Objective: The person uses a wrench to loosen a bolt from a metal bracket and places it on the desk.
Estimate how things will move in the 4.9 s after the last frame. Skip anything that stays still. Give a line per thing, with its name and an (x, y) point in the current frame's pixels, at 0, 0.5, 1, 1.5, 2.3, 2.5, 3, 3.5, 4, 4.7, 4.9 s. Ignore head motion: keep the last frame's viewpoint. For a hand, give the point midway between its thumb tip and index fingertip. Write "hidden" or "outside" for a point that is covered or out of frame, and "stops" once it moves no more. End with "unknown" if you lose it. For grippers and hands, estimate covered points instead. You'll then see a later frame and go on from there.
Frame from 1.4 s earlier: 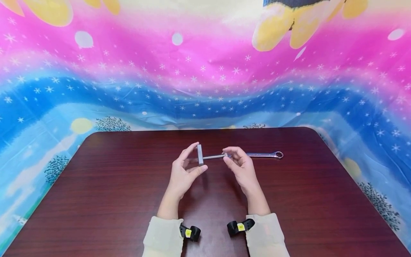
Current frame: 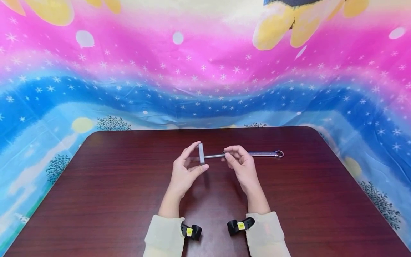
gray metal bracket: (202, 153) (202, 154) (201, 154) (201, 154) (201, 153) (201, 153) (201, 152) (199, 152) (198, 152) (190, 151) (186, 151)
long silver bolt: (215, 156) (217, 156) (216, 156) (216, 157) (217, 156) (217, 156) (217, 156) (221, 153) (221, 154) (224, 156) (227, 157)
left hand: (206, 154) (206, 154) (206, 154) (205, 154) (206, 154) (206, 153) (205, 153) (204, 153) (202, 153) (195, 151) (191, 151)
right hand: (227, 152) (227, 154) (226, 152) (227, 154) (227, 152) (227, 152) (228, 153) (233, 152) (232, 154) (234, 155) (237, 156)

